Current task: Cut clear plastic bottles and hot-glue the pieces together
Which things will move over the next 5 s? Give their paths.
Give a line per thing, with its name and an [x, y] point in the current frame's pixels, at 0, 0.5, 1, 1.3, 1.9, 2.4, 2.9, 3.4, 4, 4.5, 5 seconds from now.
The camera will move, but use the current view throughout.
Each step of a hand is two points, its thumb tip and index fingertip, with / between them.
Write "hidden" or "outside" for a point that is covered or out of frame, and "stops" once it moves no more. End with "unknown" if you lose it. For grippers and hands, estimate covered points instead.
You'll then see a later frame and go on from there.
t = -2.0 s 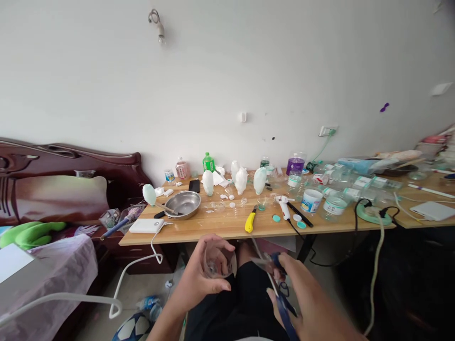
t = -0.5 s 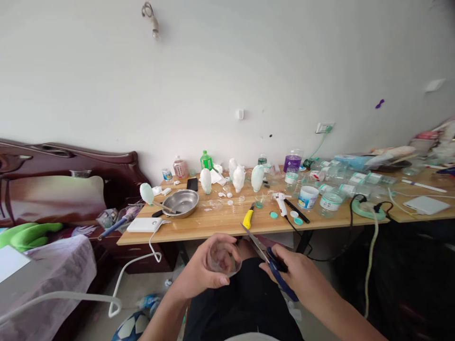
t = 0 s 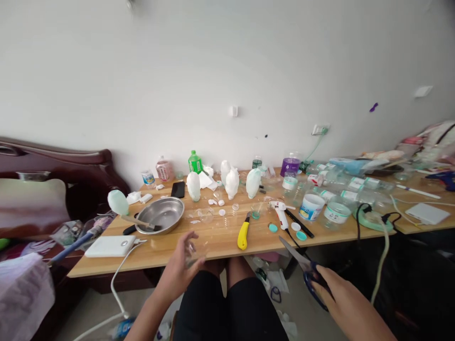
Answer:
blue-handled scissors: [307, 267] [266, 232] [257, 226] [259, 229] stops
clear plastic bottle section: [195, 250] [207, 234] [202, 230] [206, 230] [205, 234] [209, 232] [203, 238] stops
white hot glue gun: [280, 210] [280, 210] [280, 210] [280, 210] [280, 205] [273, 219] [231, 248] [228, 248] [228, 246] [229, 243] [230, 243]
left hand: [203, 255]/[196, 231] [209, 243]/[209, 223] [209, 237]/[205, 220] [211, 237]/[206, 219] [212, 242]/[205, 224] [210, 238]/[208, 222] [206, 242]/[204, 230] [207, 245]/[205, 231] [207, 247]/[204, 232] stops
right hand: [310, 277]/[305, 268] [274, 236]/[275, 239] [266, 226]/[265, 228] [278, 252]/[273, 249] [276, 210]/[278, 209] [263, 225]/[266, 224] [226, 246]/[229, 251] [223, 248]/[229, 252] [225, 247]/[228, 250] [226, 245]/[228, 245] [226, 244]/[228, 242]

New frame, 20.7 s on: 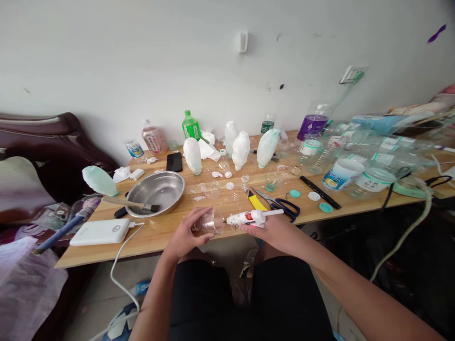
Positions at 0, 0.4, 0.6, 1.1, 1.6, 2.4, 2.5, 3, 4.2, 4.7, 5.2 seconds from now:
clear plastic bottle section: [209, 224] [209, 224] [210, 224] [210, 225] [210, 224] [171, 209] [183, 212] [183, 212] [197, 214] [203, 223] [200, 225]
white hot glue gun: [248, 219] [249, 218] [248, 219] [247, 216] [246, 213] [332, 194] [349, 196] [297, 170] [294, 176] stops
ribbed clear plastic bottle section: [237, 196] [237, 196] [237, 196] [237, 196] [237, 196] [237, 196] [237, 196] [237, 196] [234, 194] [232, 216] [227, 220]
left hand: [213, 234]/[213, 209] [213, 234]/[214, 211] [212, 234]/[213, 211] [213, 235]/[214, 212] [212, 234]/[214, 212] [160, 208]/[181, 198] [170, 211]/[187, 200] [172, 211]/[189, 200] [202, 226]/[194, 205] [205, 236]/[206, 211] [203, 236]/[206, 212]

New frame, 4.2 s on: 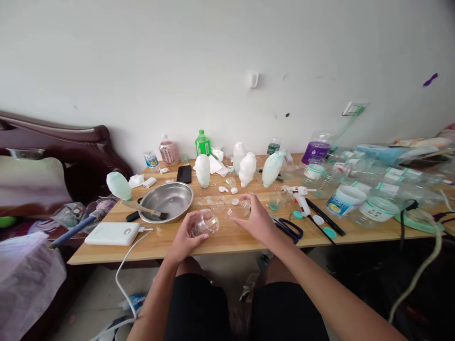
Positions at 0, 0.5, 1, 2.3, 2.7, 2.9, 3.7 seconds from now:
clear plastic bottle section: [205, 224] [209, 233] [207, 234] [208, 236] stops
ribbed clear plastic bottle section: [240, 208] [237, 228] [233, 232] [231, 234] stops
left hand: [209, 235]/[202, 215] [211, 246]/[213, 222] [209, 246]/[213, 223] [212, 247]/[215, 225] [212, 247]/[214, 225] [213, 247]/[215, 226] [217, 251]/[218, 222]
right hand: [234, 218]/[241, 198] [234, 242]/[226, 215] [230, 246]/[220, 220] [229, 249]/[218, 225] [228, 249]/[219, 224] [228, 250]/[219, 225] [232, 249]/[224, 226]

